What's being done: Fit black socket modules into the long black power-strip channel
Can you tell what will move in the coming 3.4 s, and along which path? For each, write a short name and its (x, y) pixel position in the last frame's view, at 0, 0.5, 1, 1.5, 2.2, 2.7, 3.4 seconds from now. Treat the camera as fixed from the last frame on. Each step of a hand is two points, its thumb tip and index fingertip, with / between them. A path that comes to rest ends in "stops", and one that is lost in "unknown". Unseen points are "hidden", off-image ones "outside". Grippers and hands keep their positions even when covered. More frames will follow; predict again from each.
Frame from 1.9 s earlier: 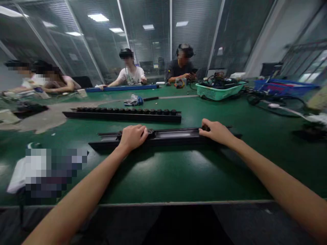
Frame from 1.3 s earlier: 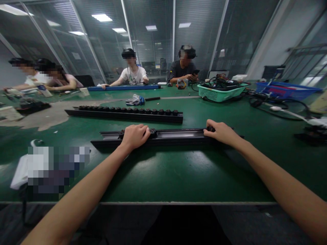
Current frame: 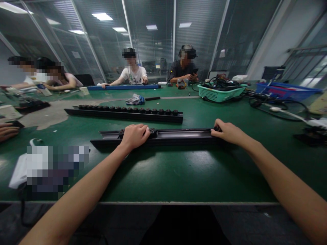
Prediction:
black socket module: (217, 129) (219, 129) (221, 128) (223, 128) (225, 128) (228, 128) (233, 128)
right hand: (211, 131)/(216, 130) (212, 132)/(217, 130) (215, 131)/(219, 130) (215, 131)/(220, 129) (218, 131)/(223, 129) (220, 131)/(225, 129) (225, 132)/(229, 129)

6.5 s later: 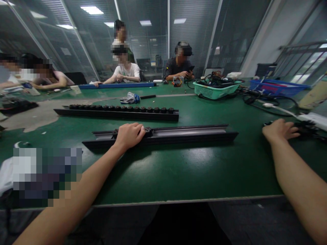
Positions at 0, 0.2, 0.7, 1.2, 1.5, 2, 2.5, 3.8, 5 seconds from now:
long black power-strip channel: (163, 137) (163, 137) (163, 136) (164, 137) (167, 141) (189, 150) (190, 155) (183, 146) (183, 148)
black socket module: (270, 125) (279, 124) stops
black socket module: (148, 132) (148, 132) (148, 132) (148, 132) (148, 132) (167, 143) (170, 146) (172, 137) (175, 138)
left hand: (144, 128)/(141, 133) (144, 128)/(141, 132) (144, 128)/(141, 133) (145, 128)/(141, 133) (148, 130)/(145, 134) (163, 138)/(159, 141) (167, 141)/(163, 144) (180, 171)/(165, 141) (171, 159)/(165, 143)
right hand: (266, 126)/(276, 124) (263, 125)/(278, 124) (245, 112)/(251, 107) (175, 138)/(171, 127) (154, 145)/(155, 127) (165, 151)/(167, 139) (170, 152)/(168, 142) (176, 146)/(173, 138) (176, 145)/(175, 140)

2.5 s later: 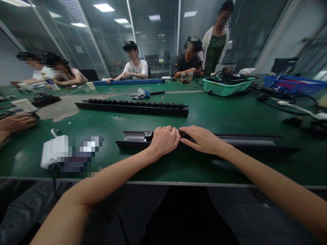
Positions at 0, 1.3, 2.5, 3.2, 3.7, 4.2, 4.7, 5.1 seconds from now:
long black power-strip channel: (200, 144) (193, 137) stops
black socket module: (183, 135) (185, 127) (187, 128) (190, 127) (191, 127) (193, 128) (195, 127) (196, 127)
left hand: (178, 132)/(174, 135) (190, 159)/(177, 131) (182, 148)/(176, 133) stops
right hand: (182, 141)/(179, 133) (187, 136)/(184, 129) (187, 136)/(186, 131) (189, 136)/(189, 132) (190, 135)/(190, 132) (191, 135)/(192, 133) (193, 135)/(195, 133) (193, 135)/(196, 133)

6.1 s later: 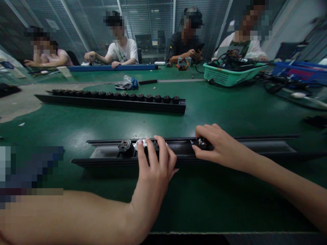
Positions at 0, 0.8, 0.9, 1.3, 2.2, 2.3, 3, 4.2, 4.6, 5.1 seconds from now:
black socket module: (202, 143) (205, 142) (205, 142) (208, 141) (216, 142) (217, 142) (222, 142) (230, 141) stops
right hand: (194, 147)/(202, 145) (197, 148)/(206, 145) (198, 148)/(206, 145) (200, 148)/(208, 145) (206, 149)/(212, 145) (207, 148)/(214, 145) (213, 148)/(220, 145) (221, 148)/(227, 144) (220, 138)/(229, 142) (220, 141)/(227, 141)

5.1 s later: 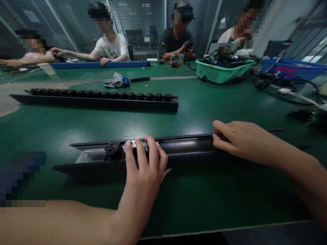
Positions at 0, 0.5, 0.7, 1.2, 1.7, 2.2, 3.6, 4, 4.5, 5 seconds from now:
black socket module: (222, 137) (224, 138) (227, 137) (232, 136) (232, 137) (238, 137) (257, 135) (256, 134) (264, 138) (269, 137)
right hand: (212, 138)/(219, 139) (216, 139)/(223, 138) (217, 139)/(224, 139) (222, 139)/(229, 139) (224, 139)/(230, 140) (226, 139)/(230, 140) (242, 137)/(251, 137) (242, 137)/(246, 136) (246, 136)/(263, 140) (254, 134)/(266, 139)

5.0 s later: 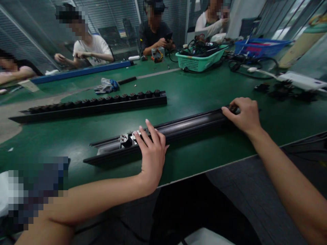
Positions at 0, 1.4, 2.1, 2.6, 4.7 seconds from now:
black socket module: (232, 109) (245, 105) (246, 105) (248, 104) hidden
left hand: (165, 144)/(160, 129) (165, 145)/(161, 129) (165, 146)/(160, 130) (164, 144)/(161, 128) (148, 158)/(133, 144)
right hand: (223, 109)/(231, 110) (235, 104)/(242, 107) (238, 103)/(243, 105) (240, 103)/(245, 104) unknown

